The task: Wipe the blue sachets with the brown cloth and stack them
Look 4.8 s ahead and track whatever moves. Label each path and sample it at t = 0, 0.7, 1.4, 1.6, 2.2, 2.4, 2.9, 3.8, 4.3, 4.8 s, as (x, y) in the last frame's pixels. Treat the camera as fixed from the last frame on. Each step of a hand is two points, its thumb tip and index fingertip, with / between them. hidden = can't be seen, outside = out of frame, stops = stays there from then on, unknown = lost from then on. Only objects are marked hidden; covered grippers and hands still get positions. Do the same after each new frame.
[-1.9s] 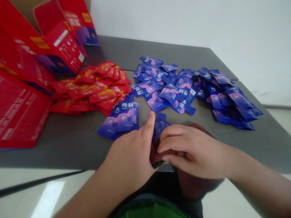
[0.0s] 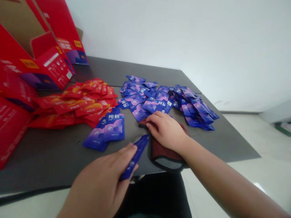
brown cloth: (166, 150) (178, 141) stops
blue sachet: (135, 156) (201, 92) (197, 96) (198, 96) (202, 100) (205, 103) (203, 102) (176, 79) (173, 78) (171, 76)
left hand: (129, 165)/(140, 147) (171, 144)/(168, 122) stops
right hand: (148, 123)/(145, 123) (191, 101)/(194, 89) (192, 97)/(200, 89) (194, 97)/(199, 91) (201, 103)/(200, 100) (206, 106)/(205, 104) (200, 105)/(199, 103) (202, 93)/(199, 91) (171, 77)/(172, 74) (167, 78)/(168, 75)

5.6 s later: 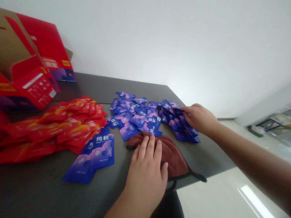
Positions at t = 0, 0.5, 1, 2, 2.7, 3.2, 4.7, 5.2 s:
brown cloth: (169, 157) (169, 157) (169, 157) (169, 157) (169, 157) (169, 157) (170, 162) (163, 169)
blue sachet: (179, 110) (196, 113) (198, 124) (201, 115) (170, 104) (169, 104) (158, 96) (158, 96)
blue sachet: (103, 151) (103, 151) (103, 151) (103, 151) (103, 151) (103, 151) (103, 151) (103, 144)
left hand: (163, 161)/(160, 141) (163, 161)/(161, 141) (161, 160)/(161, 141) (161, 161)/(160, 142) (163, 161)/(161, 141) (163, 161)/(161, 141) (165, 163)/(162, 146) (112, 159)/(108, 143)
right hand: (184, 113)/(178, 109) (201, 115)/(197, 110) (201, 128)/(196, 123) (206, 120)/(201, 115) (171, 110)/(169, 109) (169, 109)/(168, 108) (134, 109)/(137, 103) (136, 132)/(141, 116)

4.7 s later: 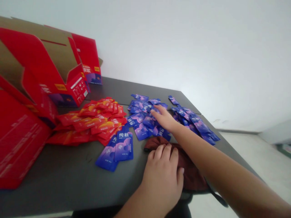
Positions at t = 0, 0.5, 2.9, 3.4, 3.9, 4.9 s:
brown cloth: (186, 167) (178, 172) (178, 172) (178, 172) (178, 172) (172, 172)
blue sachet: (124, 146) (124, 140) (141, 152) (141, 152) (141, 150) (150, 163)
left hand: (181, 167)/(178, 149) (132, 154)/(129, 140) (156, 174)/(157, 158) (157, 174)/(157, 158) (157, 175)/(156, 157) (149, 176)/(152, 148)
right hand: (151, 111)/(153, 107) (151, 134)/(156, 119) unknown

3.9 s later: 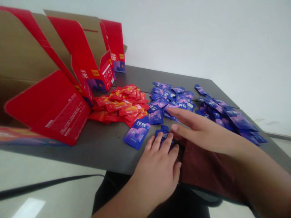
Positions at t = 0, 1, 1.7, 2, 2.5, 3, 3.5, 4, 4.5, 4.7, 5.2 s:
brown cloth: (205, 168) (196, 164) (194, 180) (190, 165) (194, 188) (189, 163) (195, 159) (189, 174) (193, 171) (193, 178) (188, 152)
blue sachet: (164, 137) (173, 150) (169, 146) (168, 151) (165, 145) (170, 155) (170, 148) (167, 146) (168, 148) (168, 147) (166, 135)
left hand: (180, 162)/(179, 146) (171, 161)/(176, 136) (171, 161)/(170, 127) (176, 170)/(168, 129) (170, 175)/(164, 128) (177, 177)/(169, 134) (165, 150)/(166, 139) (171, 165)/(164, 124) (172, 168)/(162, 124) (172, 167)/(162, 124) (160, 148)/(160, 144)

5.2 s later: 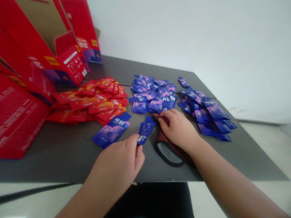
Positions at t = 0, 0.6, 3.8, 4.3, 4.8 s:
blue sachet: (145, 130) (157, 109) (229, 119) (232, 120) (238, 121)
left hand: (138, 146)/(139, 141) (149, 124)/(148, 130) unknown
right hand: (160, 118)/(160, 120) (174, 110)/(164, 110) (236, 123)/(238, 122) (241, 122)/(244, 120) (267, 123)/(263, 119)

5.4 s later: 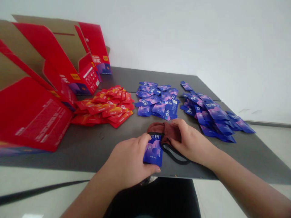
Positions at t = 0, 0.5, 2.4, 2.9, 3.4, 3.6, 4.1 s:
brown cloth: (170, 134) (157, 162) (176, 144) stops
blue sachet: (186, 86) (186, 86) (243, 102) (233, 119) (246, 118) (246, 118) hidden
blue sachet: (154, 149) (153, 136) hidden hidden (152, 154) (155, 154) (160, 152)
left hand: (155, 167)/(151, 142) (150, 162)/(150, 124) unknown
right hand: (172, 137)/(170, 127) (151, 158)/(154, 156) (242, 105)/(238, 101) (233, 120)/(230, 115) (255, 136)/(236, 121) (215, 146)/(209, 126) (147, 87)/(149, 81)

